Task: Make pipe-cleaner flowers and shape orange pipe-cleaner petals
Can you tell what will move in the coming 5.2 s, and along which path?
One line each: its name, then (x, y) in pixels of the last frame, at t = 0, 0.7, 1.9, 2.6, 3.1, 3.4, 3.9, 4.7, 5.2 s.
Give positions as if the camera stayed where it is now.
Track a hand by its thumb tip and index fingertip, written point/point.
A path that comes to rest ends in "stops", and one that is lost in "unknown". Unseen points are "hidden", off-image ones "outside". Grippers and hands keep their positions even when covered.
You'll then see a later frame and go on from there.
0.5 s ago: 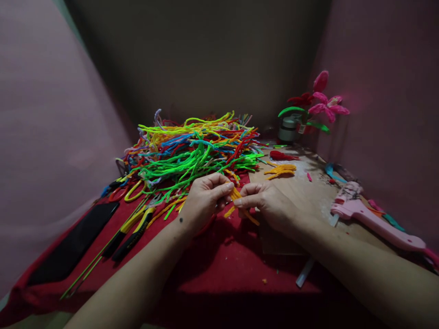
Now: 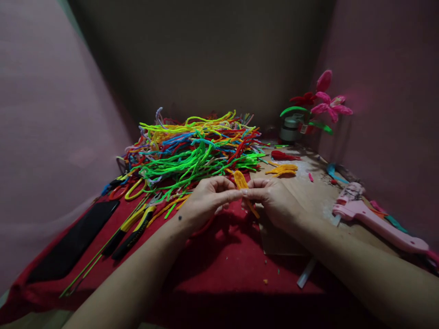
orange pipe-cleaner petal: (241, 183) (245, 178) (260, 162) (250, 171) (251, 170) (255, 165) (239, 177) (241, 178) (241, 185)
red-handled scissors: (206, 224) (206, 224) (207, 209) (228, 199) (218, 199) (214, 206) (220, 215) stops
left hand: (243, 191)/(237, 193) (236, 190)/(233, 195) (209, 201)/(212, 182) (222, 195)/(226, 187) (213, 197)/(213, 196) (214, 206)/(211, 205) (245, 184)/(245, 184) (245, 182)/(245, 189) (243, 179)/(242, 181)
right hand: (240, 194)/(249, 198) (243, 185)/(251, 192) (258, 170)/(260, 171) (251, 186)/(251, 184) (247, 184)/(250, 183) (251, 178)/(256, 183) (242, 195)/(243, 197) (242, 198)/(247, 204) (239, 198)/(247, 203)

